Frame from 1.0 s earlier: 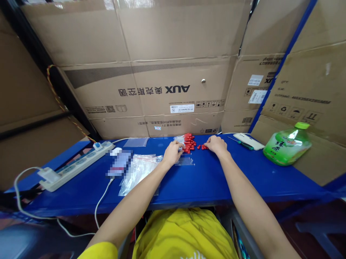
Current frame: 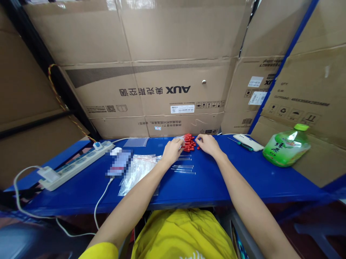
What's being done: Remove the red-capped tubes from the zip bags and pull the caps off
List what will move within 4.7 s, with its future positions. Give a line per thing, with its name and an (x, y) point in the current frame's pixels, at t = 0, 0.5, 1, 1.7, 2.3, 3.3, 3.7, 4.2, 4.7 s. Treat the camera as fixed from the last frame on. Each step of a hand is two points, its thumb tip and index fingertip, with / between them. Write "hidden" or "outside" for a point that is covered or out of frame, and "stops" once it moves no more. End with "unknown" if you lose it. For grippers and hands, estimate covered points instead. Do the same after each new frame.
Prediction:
clear thin tube: hidden hidden (178, 135) (185, 136) (192, 138) (196, 135) (197, 133) hidden hidden
small red cap: hidden (172, 137) (169, 138) (176, 143) hidden (192, 148) (186, 144) hidden hidden
left hand: (183, 148)/(184, 147) (174, 136)/(174, 136) (174, 137)/(172, 138) (177, 138)/(180, 142) (183, 146)/(190, 144) (193, 149)/(189, 157) (188, 145)/(185, 150) (183, 143)/(186, 147) (182, 144)/(185, 146)
right hand: (197, 141)/(196, 142) (190, 177)/(186, 169) (185, 171)/(182, 165) (180, 146)/(186, 150) (185, 138)/(186, 149) (187, 140)/(195, 145) (190, 132)/(195, 144) (184, 140)/(186, 147) (186, 137)/(185, 148)

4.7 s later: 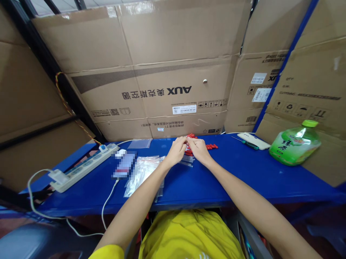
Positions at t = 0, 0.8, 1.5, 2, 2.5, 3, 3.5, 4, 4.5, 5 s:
left hand: (185, 144)/(188, 147) (191, 144)/(192, 149) (187, 145)/(190, 149) (188, 147)/(189, 148) (196, 144)/(193, 152) (196, 144)/(191, 153) (193, 144)/(194, 147) (189, 145)/(196, 141) (190, 145)/(192, 147) (189, 146)/(192, 149)
right hand: (188, 137)/(188, 148) (191, 134)/(195, 147) (189, 137)/(194, 148) (189, 137)/(195, 147) (193, 132)/(198, 143) (200, 132)/(201, 144) (197, 134)/(196, 144) (190, 137)/(189, 145) (193, 134)/(195, 145) (191, 135)/(191, 148)

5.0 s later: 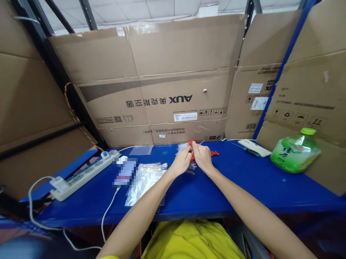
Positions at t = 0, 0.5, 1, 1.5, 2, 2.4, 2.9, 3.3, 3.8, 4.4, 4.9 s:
clear thin tube: (201, 143) (203, 141) (200, 144) (189, 144) hidden hidden hidden hidden hidden hidden hidden
small red cap: hidden (195, 150) (189, 148) (183, 146) (170, 145) (177, 146) hidden hidden hidden hidden hidden
small red cap: hidden hidden hidden hidden hidden hidden hidden hidden (204, 153) (202, 152) (199, 149)
left hand: (191, 153)/(194, 156) (194, 152)/(196, 155) (191, 154)/(198, 150) (185, 149)/(186, 147) (173, 143)/(174, 143) (176, 145)/(176, 145) (186, 150)/(184, 154) (187, 152)/(186, 156) (188, 160)/(191, 159) (191, 161)/(191, 159) (188, 152)/(189, 150)
right hand: (193, 142)/(193, 155) (197, 139)/(199, 152) (193, 142)/(193, 153) (199, 140)/(193, 142) (184, 161)/(185, 161) (186, 166)/(184, 165) (187, 158)/(189, 155) (189, 156)/(189, 153) (207, 151)/(209, 149) (203, 152)/(206, 151) (200, 149)/(201, 150)

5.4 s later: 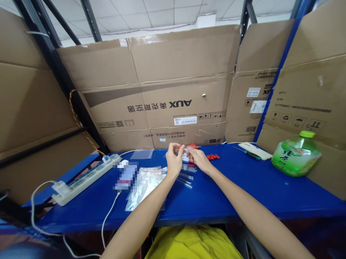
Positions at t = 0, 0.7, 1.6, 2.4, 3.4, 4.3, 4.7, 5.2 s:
clear thin tube: (187, 148) (197, 148) (199, 147) (198, 146) (199, 147) hidden hidden (199, 147)
small red cap: (178, 149) hidden (193, 154) hidden (191, 154) hidden hidden (192, 158)
left hand: (184, 146)/(181, 147) (192, 157)/(198, 153) (195, 154)/(195, 162) (191, 152)/(193, 158) (189, 154)/(193, 158) (189, 157)/(192, 160) (189, 157)/(191, 160) (193, 156)/(192, 161)
right hand: (190, 148)/(189, 159) (190, 148)/(192, 159) (193, 148)/(197, 158) (192, 146)/(194, 157) (193, 147)/(198, 158) (191, 150)/(194, 159) (190, 150)/(191, 160) (193, 148)/(196, 160)

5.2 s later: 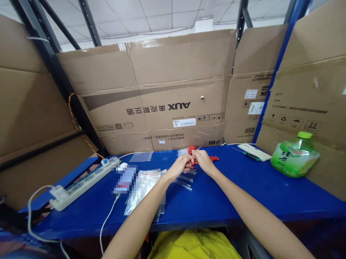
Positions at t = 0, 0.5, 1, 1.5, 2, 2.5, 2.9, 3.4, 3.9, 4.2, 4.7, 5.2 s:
right hand: (192, 150)/(195, 162) (191, 149)/(194, 161) (191, 149)/(195, 160) (192, 146)/(194, 158) (190, 151)/(192, 163) (192, 149)/(191, 160) (196, 145)/(200, 155) (191, 150)/(194, 160) (190, 150)/(189, 161) (191, 149)/(193, 160) (193, 146)/(198, 156) (190, 150)/(195, 161)

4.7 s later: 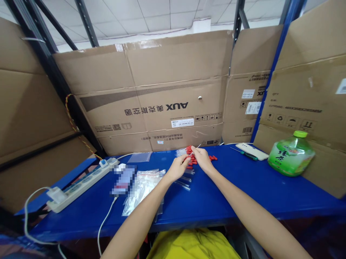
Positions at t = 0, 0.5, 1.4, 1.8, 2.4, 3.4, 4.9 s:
left hand: (193, 159)/(189, 164) (189, 160)/(188, 163) (192, 155)/(189, 164) (194, 160)/(190, 169) (185, 154)/(183, 164) (186, 158)/(191, 160) (190, 159)/(187, 163)
right hand: (191, 146)/(196, 156) (188, 150)/(193, 161) (192, 146)/(198, 155) (190, 149)/(197, 157) (194, 146)/(193, 159) (187, 151)/(186, 160) (187, 150)/(189, 162)

